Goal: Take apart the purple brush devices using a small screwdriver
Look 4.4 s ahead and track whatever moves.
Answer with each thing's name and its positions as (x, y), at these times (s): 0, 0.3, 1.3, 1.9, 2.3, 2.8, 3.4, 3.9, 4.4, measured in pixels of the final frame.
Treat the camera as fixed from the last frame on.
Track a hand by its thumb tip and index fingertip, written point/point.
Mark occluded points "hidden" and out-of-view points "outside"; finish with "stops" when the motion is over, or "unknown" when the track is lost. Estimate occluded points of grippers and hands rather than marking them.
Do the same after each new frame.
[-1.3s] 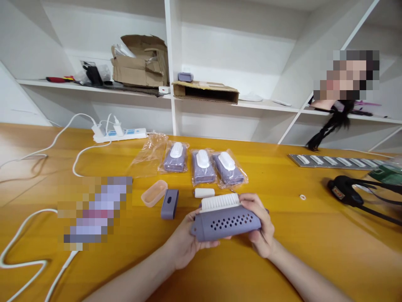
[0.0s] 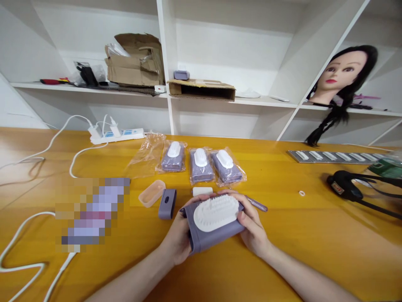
purple brush body with white bristles: (215, 222) (219, 220) (221, 227) (221, 231) (220, 230) (220, 230) (218, 224) (216, 223) (220, 230)
left hand: (209, 213)/(208, 199) (210, 216)/(211, 195) (219, 223)/(218, 200) (221, 228)/(218, 206) (220, 228)/(217, 206) (219, 227)/(217, 206) (210, 217)/(213, 198) (211, 218)/(214, 196) (215, 224)/(217, 206)
right hand: (239, 212)/(227, 199) (241, 199)/(230, 192) (240, 196)/(229, 195) (237, 200)/(229, 200) (237, 201)/(228, 202) (238, 202)/(228, 202) (238, 198)/(226, 196) (233, 207)/(225, 198) (238, 202)/(227, 207)

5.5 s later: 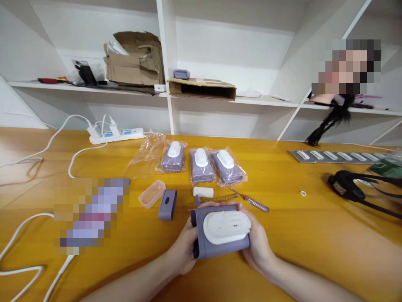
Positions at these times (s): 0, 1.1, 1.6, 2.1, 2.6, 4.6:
purple brush body with white bristles: (222, 230) (209, 216) (215, 223) (215, 227) (217, 224) (209, 214)
left hand: (213, 225)/(216, 203) (197, 205)/(206, 194) (203, 210)/(211, 200) (205, 211)/(214, 197) (204, 211)/(212, 210) unknown
right hand: (239, 202)/(226, 204) (238, 209)/(222, 192) (225, 217)/(217, 198) (229, 218)/(225, 204) (223, 218)/(221, 202) (243, 222)/(241, 202)

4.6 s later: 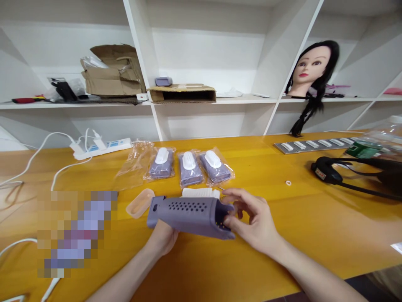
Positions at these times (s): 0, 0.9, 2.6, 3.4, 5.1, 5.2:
purple brush body with white bristles: (190, 214) (215, 217) (198, 218) (204, 223) (209, 214) (208, 214)
right hand: (223, 217)/(221, 198) (230, 210)/(233, 208) (221, 230)/(214, 223) (218, 235)/(203, 222) (219, 210)/(222, 208) (224, 210)/(230, 211)

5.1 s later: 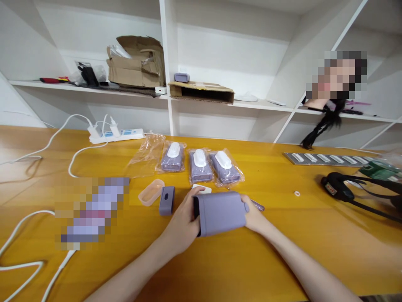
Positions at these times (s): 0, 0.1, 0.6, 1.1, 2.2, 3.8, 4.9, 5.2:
purple brush body with white bristles: (220, 213) (218, 213) (218, 218) (219, 220) (221, 230) (229, 220) (212, 222) (219, 211)
left hand: (202, 214)/(205, 190) (199, 214)/(203, 189) (197, 217)/(206, 200) (199, 217)/(207, 206) (203, 224)/(210, 214) (210, 217)/(205, 200) (205, 206)/(209, 196) (191, 204)/(190, 195)
right hand: (229, 211)/(232, 209) (233, 212)/(240, 213) (231, 216)/(241, 219) (230, 218)/(241, 220) (228, 220)/(242, 224) (232, 211)/(244, 217) (233, 201)/(220, 187) (240, 193)/(228, 188)

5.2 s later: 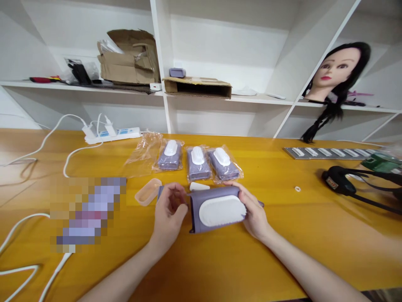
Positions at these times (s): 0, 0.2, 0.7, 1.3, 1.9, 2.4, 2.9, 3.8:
purple brush body with white bristles: (217, 209) (220, 202) (215, 215) (213, 224) (217, 232) (218, 232) (217, 229) (206, 210)
left hand: (188, 203)/(186, 194) (200, 203)/(190, 185) (211, 216)/(212, 192) (212, 222)/(213, 199) (213, 227)/(215, 206) (211, 227)/(214, 206) (210, 223)/(212, 204) (192, 205)/(197, 206)
right hand: (238, 191)/(226, 185) (242, 187)/(229, 182) (240, 197)/(226, 191) (234, 199)/(222, 195) (238, 200)/(224, 201) (237, 200)/(224, 202) (237, 198)/(223, 198) (227, 203)/(214, 192)

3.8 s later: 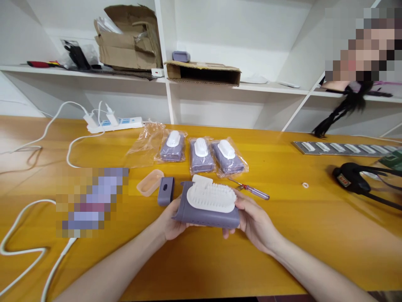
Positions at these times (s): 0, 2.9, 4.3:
purple brush body with white bristles: (209, 204) (203, 208) (238, 185)
right hand: (232, 198)/(218, 186) (232, 222)/(227, 226) (250, 184)/(247, 176)

